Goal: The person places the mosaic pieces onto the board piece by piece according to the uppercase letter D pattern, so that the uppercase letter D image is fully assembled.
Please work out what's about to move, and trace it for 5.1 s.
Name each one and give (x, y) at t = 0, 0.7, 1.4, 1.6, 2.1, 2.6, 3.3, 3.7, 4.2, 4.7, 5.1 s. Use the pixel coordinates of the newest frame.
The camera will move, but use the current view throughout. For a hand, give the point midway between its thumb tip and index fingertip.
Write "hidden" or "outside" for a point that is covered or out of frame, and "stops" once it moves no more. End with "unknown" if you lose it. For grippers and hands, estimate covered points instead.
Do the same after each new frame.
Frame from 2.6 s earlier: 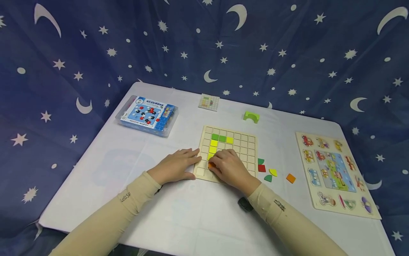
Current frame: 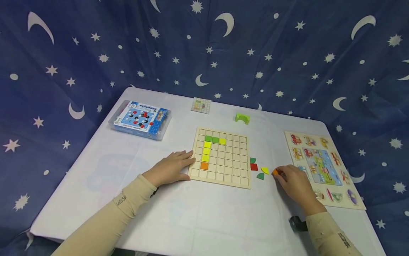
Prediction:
orange square tile: (275, 173) (227, 170) (211, 167) stops
yellow quarter-circle tile: (265, 170) (265, 170) (265, 170) (265, 170) (265, 167) (265, 165) (264, 166) (235, 167) (219, 168) stops
right hand: (274, 174) (226, 170) (210, 168) (214, 167) (261, 166) (263, 166) (262, 166) (233, 168) (217, 169) (217, 168) (234, 165)

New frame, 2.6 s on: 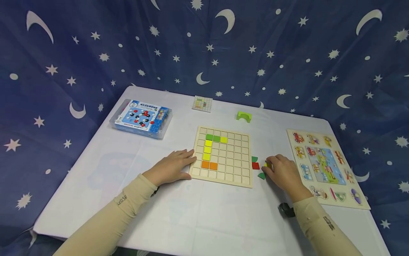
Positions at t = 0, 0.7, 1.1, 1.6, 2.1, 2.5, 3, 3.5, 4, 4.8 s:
yellow quarter-circle tile: (267, 164) (266, 165) (236, 167) (220, 167) stops
red square tile: (256, 166) (256, 166) (256, 166) (256, 166) (256, 166) (256, 166) (256, 166) (256, 165) (235, 156) (230, 154)
right hand: (265, 165) (264, 165) (234, 167) (218, 168) (218, 167) (236, 164) (254, 167) (254, 166) (234, 157) (228, 155)

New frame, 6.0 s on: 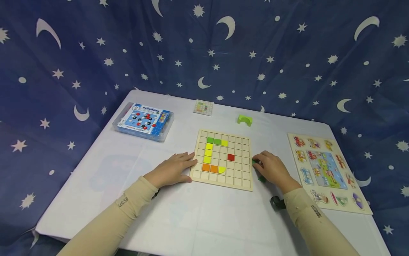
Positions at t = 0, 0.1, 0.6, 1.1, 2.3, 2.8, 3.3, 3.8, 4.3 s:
green quarter-circle tile: (256, 161) (255, 161) (257, 162) (258, 162) (260, 169) (260, 168) (243, 155) (232, 150) (231, 151)
right hand: (252, 163) (252, 162) (253, 164) (255, 163) (257, 172) (257, 170) (240, 156) (229, 152) (231, 152)

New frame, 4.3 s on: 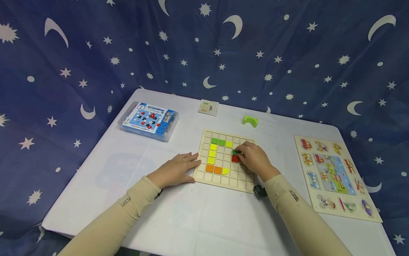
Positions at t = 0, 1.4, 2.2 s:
right hand: (235, 153) (268, 179) (264, 184)

